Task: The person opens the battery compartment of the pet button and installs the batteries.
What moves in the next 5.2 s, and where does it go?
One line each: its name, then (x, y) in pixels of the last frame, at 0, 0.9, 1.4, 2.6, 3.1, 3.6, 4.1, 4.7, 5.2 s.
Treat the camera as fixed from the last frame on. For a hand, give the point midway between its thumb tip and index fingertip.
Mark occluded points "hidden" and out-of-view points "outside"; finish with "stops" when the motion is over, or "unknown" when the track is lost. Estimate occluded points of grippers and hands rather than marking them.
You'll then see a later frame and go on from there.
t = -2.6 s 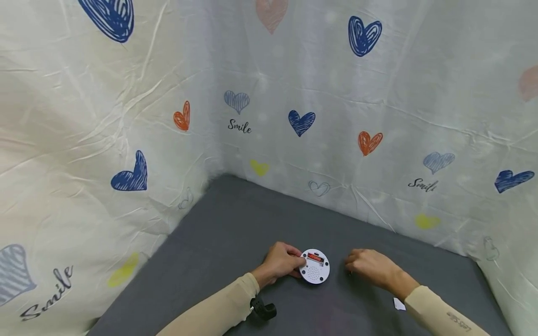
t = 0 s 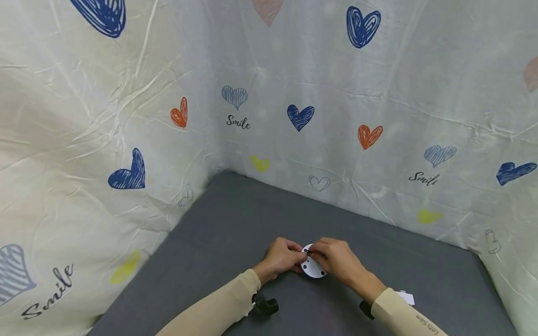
white battery cover: (406, 298) (406, 298) (406, 298) (406, 298) (406, 298) (406, 298) (405, 294) (399, 293) (372, 264)
right hand: (293, 250) (296, 253) (296, 249) (299, 247) (353, 243) (379, 268) (380, 285) (376, 283) (350, 255)

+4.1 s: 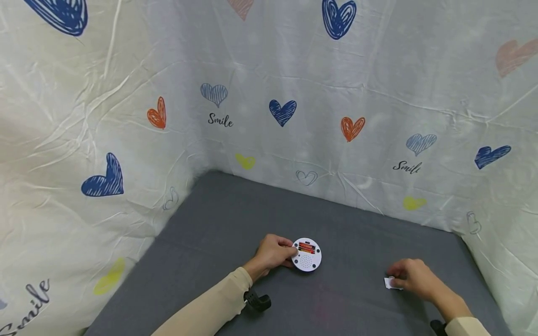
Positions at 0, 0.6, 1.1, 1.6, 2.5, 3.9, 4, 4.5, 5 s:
white battery cover: (393, 283) (387, 282) (360, 256) (319, 243) (307, 248) stops
right hand: (369, 275) (366, 274) (339, 248) (301, 236) (288, 241) (300, 244) (303, 244) (301, 251) (299, 252)

